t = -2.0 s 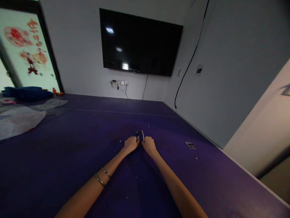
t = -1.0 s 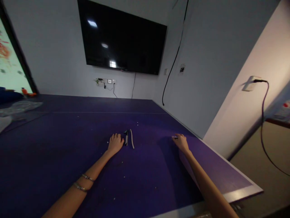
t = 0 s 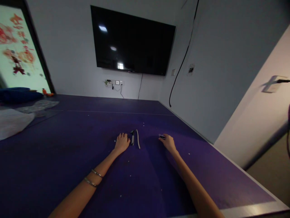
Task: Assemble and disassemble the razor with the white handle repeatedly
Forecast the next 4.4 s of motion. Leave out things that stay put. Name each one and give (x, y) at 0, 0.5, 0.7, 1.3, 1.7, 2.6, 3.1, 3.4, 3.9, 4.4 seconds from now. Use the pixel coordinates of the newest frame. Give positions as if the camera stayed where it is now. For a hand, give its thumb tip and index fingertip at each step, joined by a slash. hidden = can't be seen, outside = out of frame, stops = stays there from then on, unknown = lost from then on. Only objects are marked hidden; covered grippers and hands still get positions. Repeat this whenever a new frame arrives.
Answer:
pack of razor cartridges: (162, 136) (143, 136) stops
left hand: (129, 139)/(127, 137) (129, 139)/(128, 137) (129, 139)/(128, 137) (127, 138)/(126, 136) (121, 136)/(121, 133) (121, 137)/(121, 133) unknown
right hand: (160, 138)/(162, 135) (141, 137)/(144, 135) (140, 137)/(144, 135) (151, 136)/(152, 133) (153, 138)/(154, 135) (154, 138)/(154, 135) (146, 139)/(148, 134) (145, 139)/(145, 133) (145, 138)/(144, 133) (152, 137)/(151, 134)

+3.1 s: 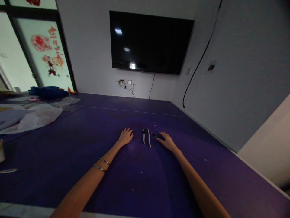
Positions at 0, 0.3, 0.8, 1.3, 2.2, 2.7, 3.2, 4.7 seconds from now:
black and silver razor: (144, 137) (144, 137) (144, 137) (144, 137) (144, 137) (145, 137) (141, 133) (136, 137)
right hand: (158, 139)/(159, 133) (156, 138)/(156, 132) (157, 138)/(155, 132) (163, 137)/(162, 134) stops

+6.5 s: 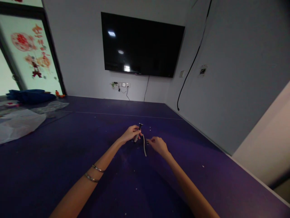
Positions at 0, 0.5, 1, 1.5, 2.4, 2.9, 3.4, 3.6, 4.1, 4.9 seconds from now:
white curved razor handle: (144, 145) (145, 143) (151, 124) (150, 127) (149, 129) (149, 128) (152, 128) stops
left hand: (141, 131)/(140, 130) (142, 134)/(138, 132) (141, 134)/(138, 132) (142, 135)/(139, 133) (145, 136)/(141, 134) stops
right hand: (149, 140)/(150, 143) (145, 144)/(147, 147) (159, 127)/(155, 127) (158, 129)/(156, 127) (158, 131)/(155, 129) (158, 130)/(156, 128) (160, 130)/(158, 129) stops

